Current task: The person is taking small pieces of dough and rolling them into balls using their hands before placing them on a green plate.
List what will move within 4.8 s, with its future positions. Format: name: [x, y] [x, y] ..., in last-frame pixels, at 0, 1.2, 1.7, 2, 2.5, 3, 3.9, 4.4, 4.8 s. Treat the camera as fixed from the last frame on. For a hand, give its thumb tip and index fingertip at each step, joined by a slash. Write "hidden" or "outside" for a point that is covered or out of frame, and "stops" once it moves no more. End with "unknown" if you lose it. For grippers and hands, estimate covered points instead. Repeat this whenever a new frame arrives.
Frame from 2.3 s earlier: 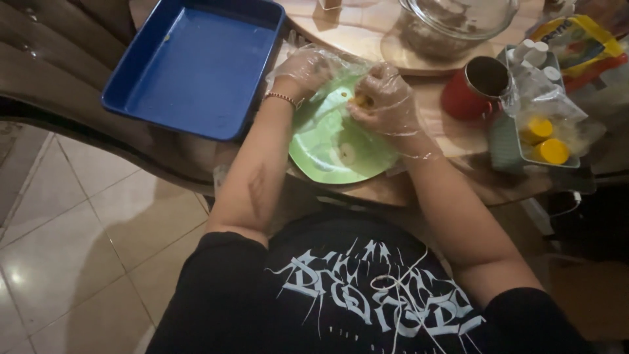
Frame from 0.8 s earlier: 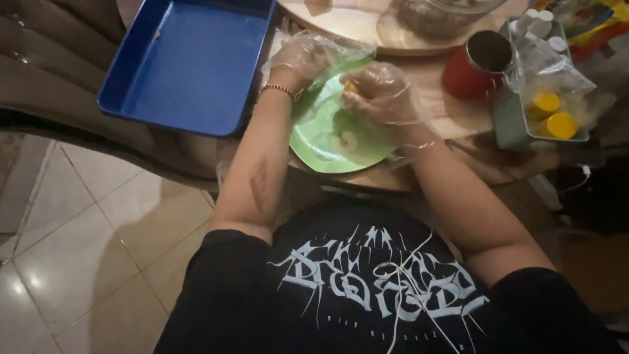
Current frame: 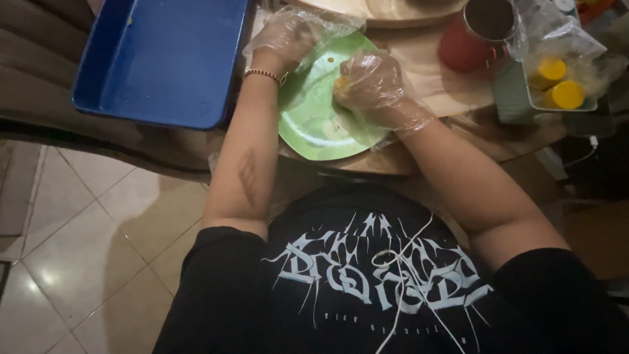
yellow dough lump: [343, 86] [350, 88] [351, 64] [354, 64] [344, 81] [338, 89] [352, 67] [348, 72] [355, 62]
right hand: [337, 83]/[350, 90] [331, 87]/[347, 88] [334, 57]/[345, 55] [347, 71]/[348, 60] [331, 92]/[340, 69] [327, 88]/[338, 87] [342, 71]/[348, 70] [340, 75]/[346, 86] [335, 57]/[358, 70]

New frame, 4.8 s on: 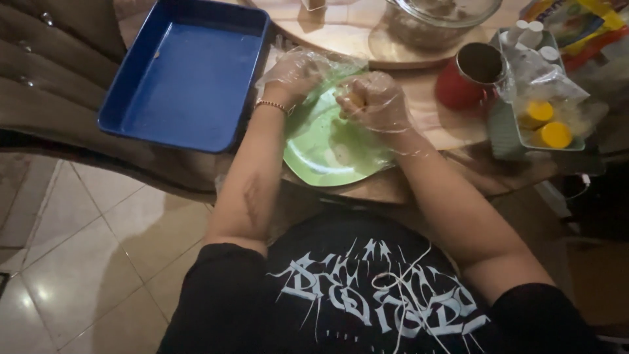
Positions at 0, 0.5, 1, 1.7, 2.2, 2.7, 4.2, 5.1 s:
yellow dough lump: [358, 99] [351, 113] [344, 118] [362, 103] [356, 108] [353, 111] [364, 103] [345, 119]
right hand: [340, 94]/[361, 107] [345, 108]/[353, 109] [340, 125]/[355, 124] [362, 101]/[349, 105] [346, 119]/[350, 113] [345, 119]/[354, 118] [353, 110]/[355, 106] [340, 116]/[349, 124]

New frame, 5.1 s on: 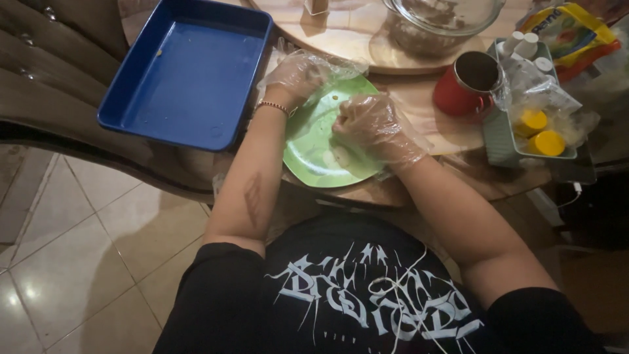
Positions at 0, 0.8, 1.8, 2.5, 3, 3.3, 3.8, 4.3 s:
yellow dough lump: [344, 120] [361, 109] [352, 115] [360, 114] [354, 111] stops
left hand: [315, 77]/[319, 77] [313, 77]/[318, 84] [317, 77]/[318, 76] [320, 81]/[320, 82] [336, 115]/[327, 91] [340, 101]/[322, 77] [344, 96]/[320, 72] [334, 111]/[319, 83]
right hand: [339, 117]/[348, 126] [344, 115]/[341, 105] [337, 122]/[346, 116] [341, 107]/[345, 86] [339, 126]/[341, 102] [344, 109]/[351, 85] [328, 140]/[334, 108] [327, 143]/[329, 141]

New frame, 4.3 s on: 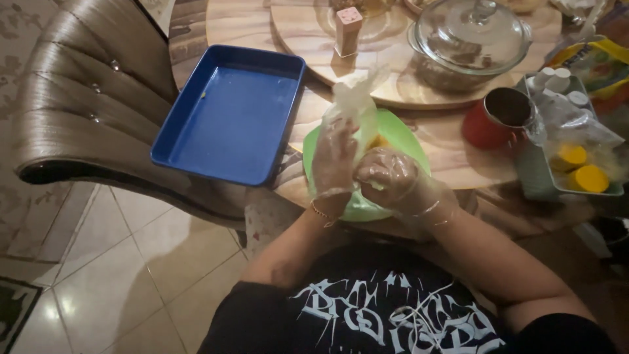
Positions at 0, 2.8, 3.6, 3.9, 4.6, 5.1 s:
yellow dough lump: [378, 145] hidden [383, 145] [377, 158] hidden hidden
left hand: [359, 144]/[345, 118] [401, 116]/[391, 107] [406, 149]/[376, 161] [387, 139]/[378, 162] [394, 165]/[372, 155] [392, 164]/[374, 169]
right hand: [355, 178]/[357, 176] [392, 113]/[384, 112] [389, 113]/[383, 113] [388, 114]/[382, 118] [382, 113]/[376, 117] [380, 116]/[375, 121]

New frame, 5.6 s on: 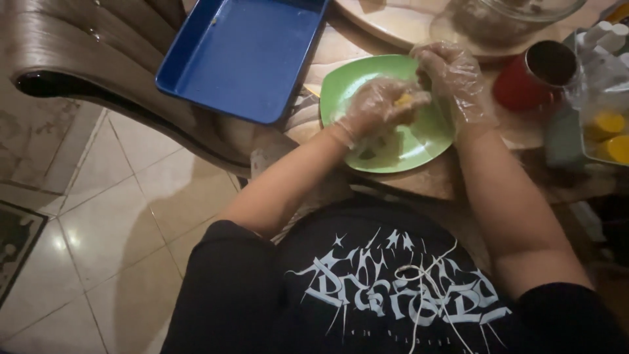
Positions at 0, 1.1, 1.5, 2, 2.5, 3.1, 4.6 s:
yellow dough lump: [403, 102] hidden hidden [391, 105] [380, 110] [390, 90] [400, 84]
left hand: [408, 91]/[415, 92] [418, 99]/[408, 106] [418, 98]/[403, 107] [371, 48]/[379, 64] [366, 79]/[375, 75] [364, 84]/[371, 73] [370, 89]/[372, 79]
right hand: [420, 55]/[411, 58] [418, 55]/[411, 60] [417, 55]/[408, 61] [415, 71]/[416, 49] [368, 115]/[379, 99] [377, 93]/[377, 84] [385, 84]/[390, 70]

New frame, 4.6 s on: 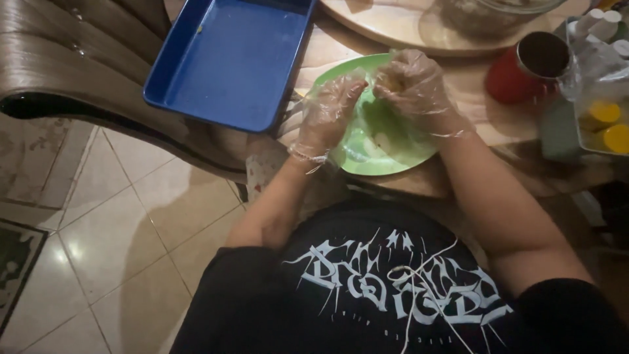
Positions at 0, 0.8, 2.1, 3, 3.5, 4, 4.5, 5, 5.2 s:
right hand: [376, 84]/[380, 70] [379, 92]/[396, 96] [387, 89]/[389, 92] [406, 80]/[402, 58] [394, 94]/[391, 98] [390, 83]/[394, 94] [378, 80]/[390, 70] [388, 86]/[394, 66] [385, 81]/[394, 74]

